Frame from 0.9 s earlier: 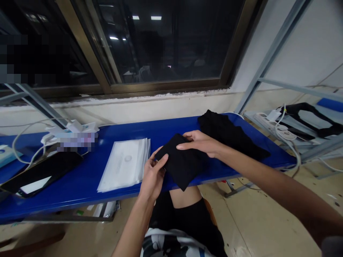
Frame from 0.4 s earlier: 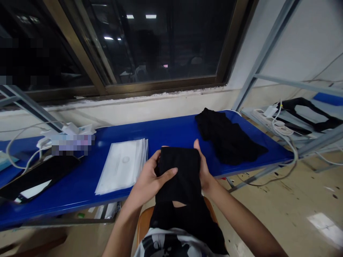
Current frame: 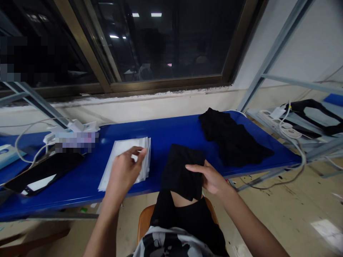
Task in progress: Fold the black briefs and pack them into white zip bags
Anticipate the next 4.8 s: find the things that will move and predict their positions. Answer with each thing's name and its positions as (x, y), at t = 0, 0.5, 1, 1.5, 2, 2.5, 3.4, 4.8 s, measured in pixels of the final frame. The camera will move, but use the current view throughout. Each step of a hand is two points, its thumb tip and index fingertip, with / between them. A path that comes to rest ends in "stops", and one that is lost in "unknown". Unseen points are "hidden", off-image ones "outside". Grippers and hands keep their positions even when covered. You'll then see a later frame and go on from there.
folded black briefs: (183, 171) (192, 173) (179, 170) (186, 163) (182, 161) (190, 168) (184, 155) (175, 150)
white ROCKBROS zip bag: (123, 161) (119, 159) (153, 137) (163, 140) (160, 149) (168, 164) (162, 153) (159, 152)
left hand: (149, 151)/(145, 151) (128, 157)/(133, 154) (154, 163)/(165, 144) (157, 170)/(176, 150) (168, 177)/(183, 157) (157, 161)/(158, 149) (162, 163)/(157, 152) (160, 162)/(157, 152)
right hand: (184, 167)/(182, 154) (193, 163)/(190, 158) (176, 163)/(172, 152) (181, 153)/(179, 152) (173, 158)/(174, 140) (184, 167)/(180, 147) (181, 160)/(175, 151) (170, 160)/(160, 144)

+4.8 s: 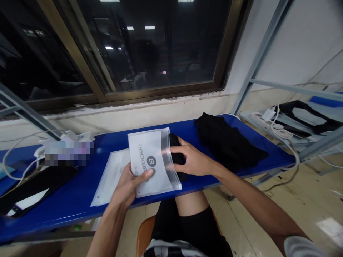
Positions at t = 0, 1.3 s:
right hand: (165, 169)/(155, 153) (168, 166)/(161, 143)

